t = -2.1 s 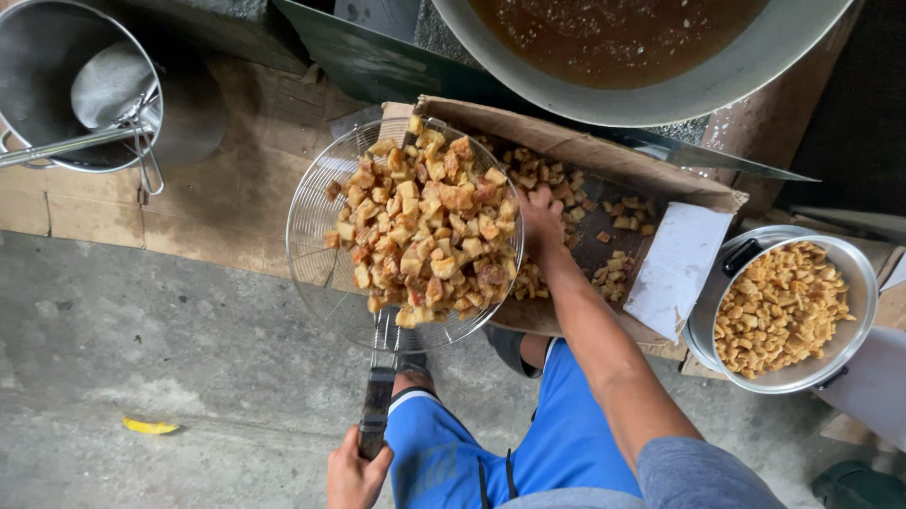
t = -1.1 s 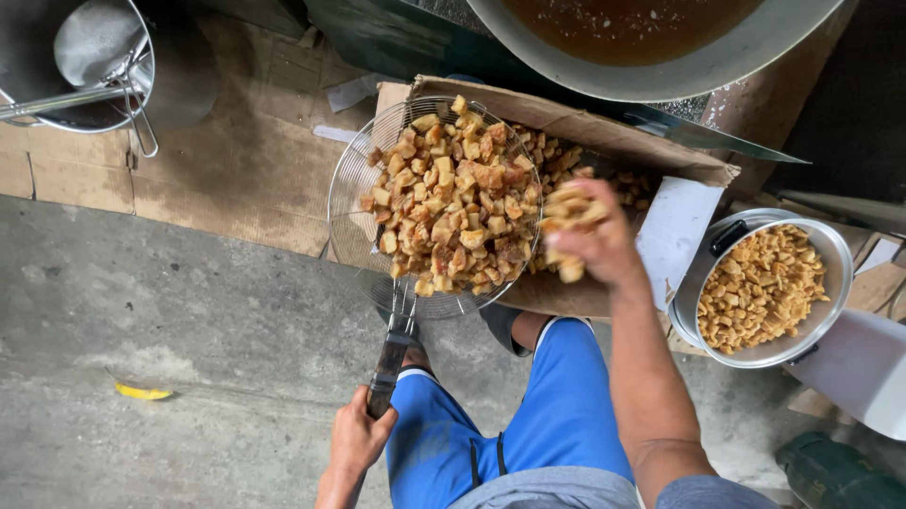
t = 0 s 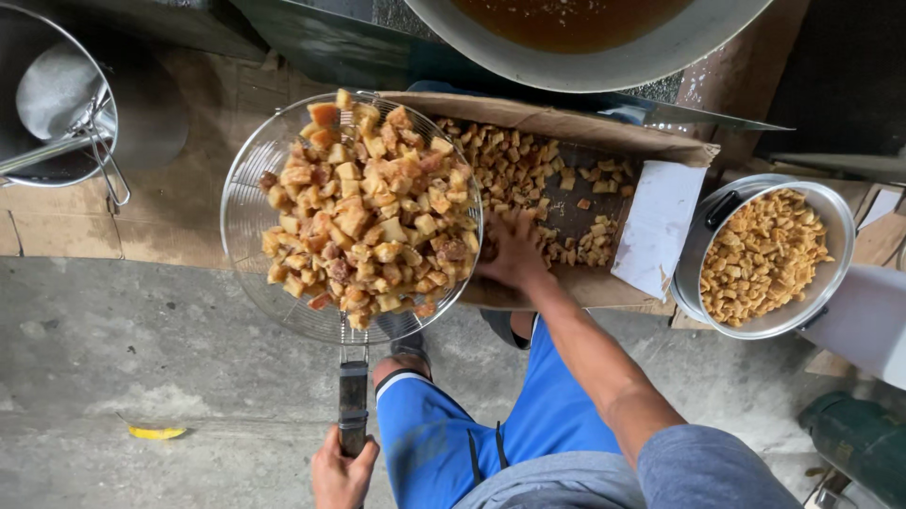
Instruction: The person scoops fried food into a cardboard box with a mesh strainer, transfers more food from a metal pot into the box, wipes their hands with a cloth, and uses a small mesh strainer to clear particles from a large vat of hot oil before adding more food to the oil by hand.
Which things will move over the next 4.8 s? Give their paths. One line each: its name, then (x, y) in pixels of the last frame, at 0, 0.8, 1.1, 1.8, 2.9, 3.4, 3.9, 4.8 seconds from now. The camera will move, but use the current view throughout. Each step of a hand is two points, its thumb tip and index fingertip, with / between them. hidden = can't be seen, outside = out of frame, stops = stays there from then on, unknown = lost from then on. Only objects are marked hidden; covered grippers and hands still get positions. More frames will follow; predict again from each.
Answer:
large long-handled mesh strainer: (351, 223) (414, 236) (414, 238) (434, 234) (486, 220) (479, 229) (476, 216) (398, 271)
left hand: (370, 440)/(355, 440) (386, 442)/(373, 438) (383, 441)/(370, 437) (385, 434)/(366, 431) (414, 380)/(401, 365) (402, 383)/(388, 367) (404, 365)/(378, 342) (695, 372)/(687, 359)
right hand: (469, 271)/(493, 215) (491, 265)/(514, 224) (498, 258)/(512, 227) (563, 243)/(562, 218) (527, 184)/(495, 163) (570, 236)/(560, 220) (582, 309)/(579, 294) outside

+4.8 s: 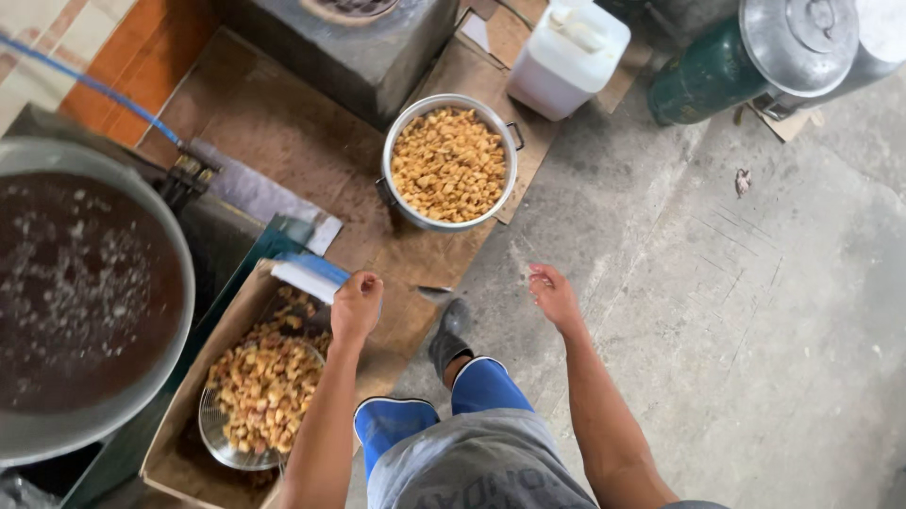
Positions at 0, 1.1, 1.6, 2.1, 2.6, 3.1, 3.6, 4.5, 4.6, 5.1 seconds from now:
perforated aluminium pot with black handles: (449, 163) (449, 163) (480, 208) (480, 196) (439, 294) outside outside outside outside outside
batch of golden fried pieces: (449, 164) (449, 164) (478, 211) (477, 199) (437, 299) outside outside outside outside outside
left hand: (377, 280)/(372, 279) (406, 238)/(397, 242) (407, 252)/(408, 261) (402, 276)/(406, 289) (419, 448)/(432, 446) outside outside outside outside outside
right hand: (534, 282)/(531, 269) (560, 216)/(563, 213) (543, 207)/(543, 213) (550, 165)/(550, 171) (432, 161)/(446, 165) (317, 470)/(325, 460) outside outside outside outside

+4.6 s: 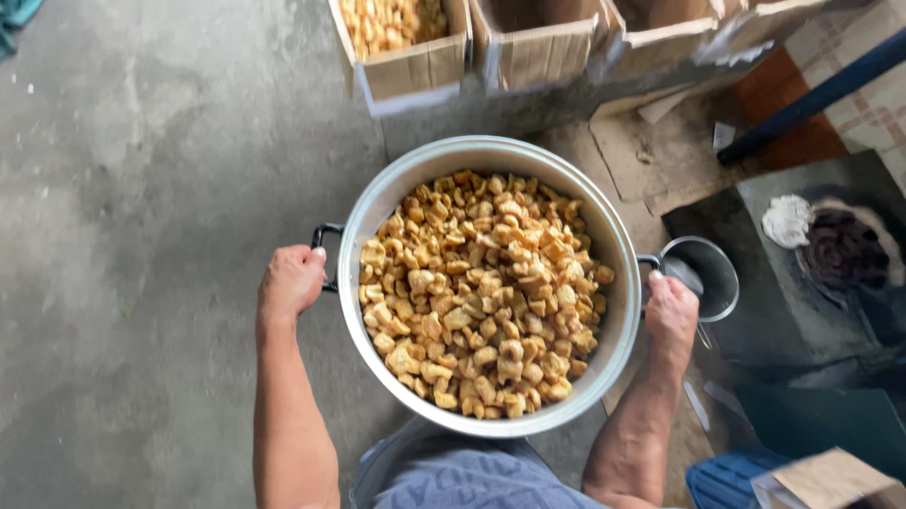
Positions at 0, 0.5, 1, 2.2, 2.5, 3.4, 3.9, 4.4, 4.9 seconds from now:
perforated aluminium pot with black handles: (488, 286) (479, 162) (507, 123) (576, 105) (579, 97) (585, 132) (557, 118) (624, 89) (487, 219)
batch of golden fried pieces: (483, 294) (445, 92) (484, 12) outside outside outside stops
left hand: (321, 248)/(320, 269) (347, 65)/(336, 89) outside/(403, 23) (492, 18)/(493, 36) (486, 6)/(475, 27) outside/(481, 12) outside outside (553, 82)/(525, 96)
right hand: (660, 271)/(650, 280) (634, 214)/(621, 224) (637, 215)/(628, 220) (632, 200)/(629, 205) (627, 198)/(627, 206) (596, 280)/(600, 284) (583, 270)/(584, 275) (632, 231)/(631, 240) (444, 411)/(425, 413)

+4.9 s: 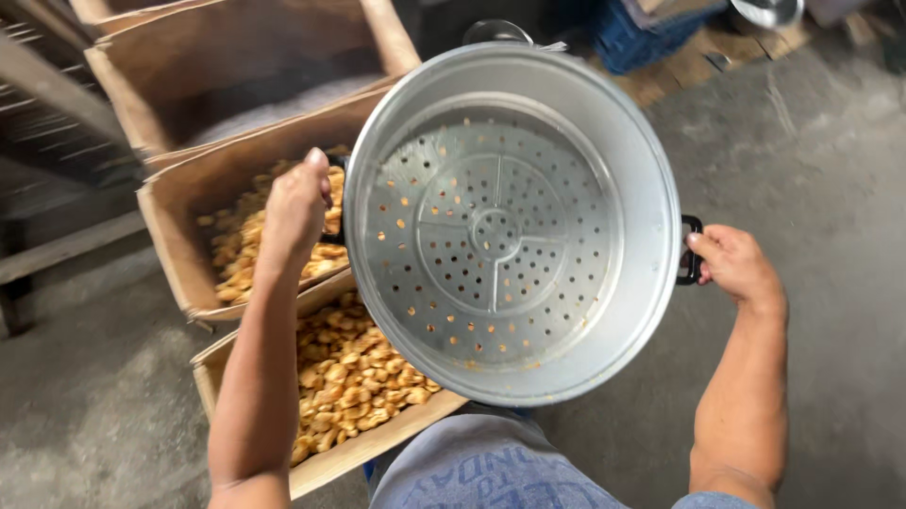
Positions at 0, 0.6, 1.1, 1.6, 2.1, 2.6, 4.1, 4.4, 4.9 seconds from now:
perforated aluminium pot with black handles: (511, 226) (671, 324) (777, 278) (812, 172) (850, 101) (880, 30) (729, 57) (723, 62) (714, 58)
left hand: (312, 152)/(324, 195) (537, 229)/(520, 251) (675, 171)/(650, 190) (732, 80)/(706, 103) (769, 29)/(741, 51) outside (683, 39)/(673, 49) (675, 47)/(664, 56) (695, 41)/(681, 42)
right hand: (691, 238)/(693, 254) (838, 385)/(836, 396) outside outside outside outside (782, 66)/(783, 71) (774, 68)/(775, 73) (768, 70)/(771, 70)

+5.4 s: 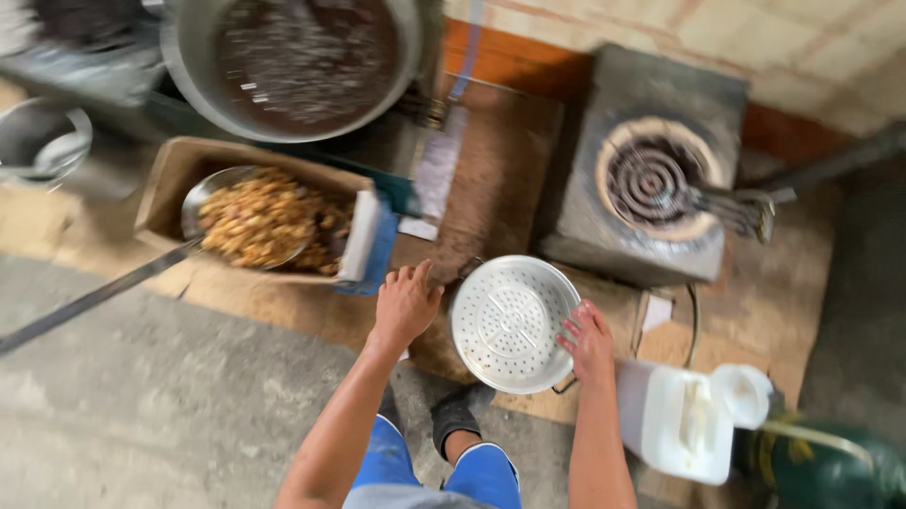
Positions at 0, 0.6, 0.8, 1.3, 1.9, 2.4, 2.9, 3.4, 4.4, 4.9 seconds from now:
left hand: (440, 290)/(427, 260) (43, 361)/outside outside outside outside outside outside outside outside outside
right hand: (582, 310)/(582, 302) (184, 235)/(191, 211) (79, 239)/(91, 214) outside outside outside outside outside outside outside

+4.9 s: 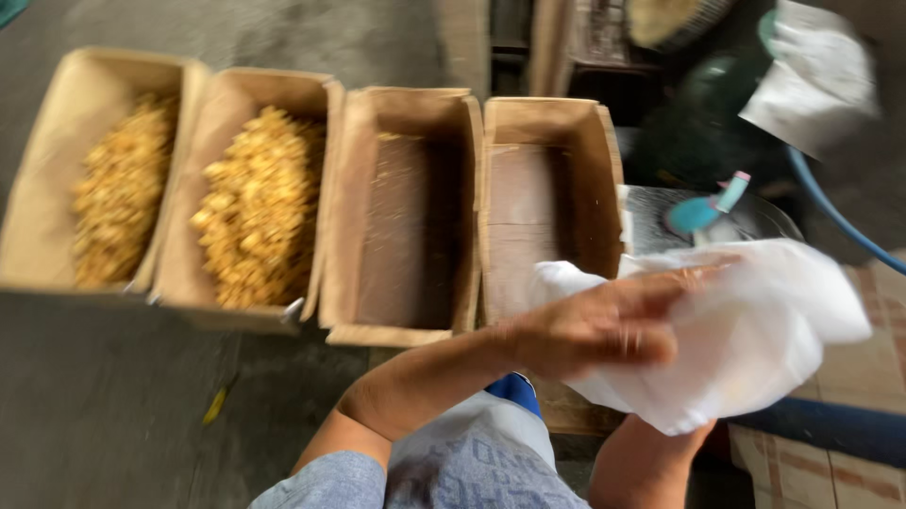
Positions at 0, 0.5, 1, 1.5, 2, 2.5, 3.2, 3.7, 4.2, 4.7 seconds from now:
white cloth: (715, 332) (366, 280) outside outside outside outside outside hidden hidden hidden
left hand: (664, 344)/(707, 297) (438, 332)/(407, 280) (171, 503)/outside outside outside outside unknown
right hand: (562, 354)/(562, 346) (408, 283)/(384, 265) outside/(77, 508) outside outside outside outside unknown

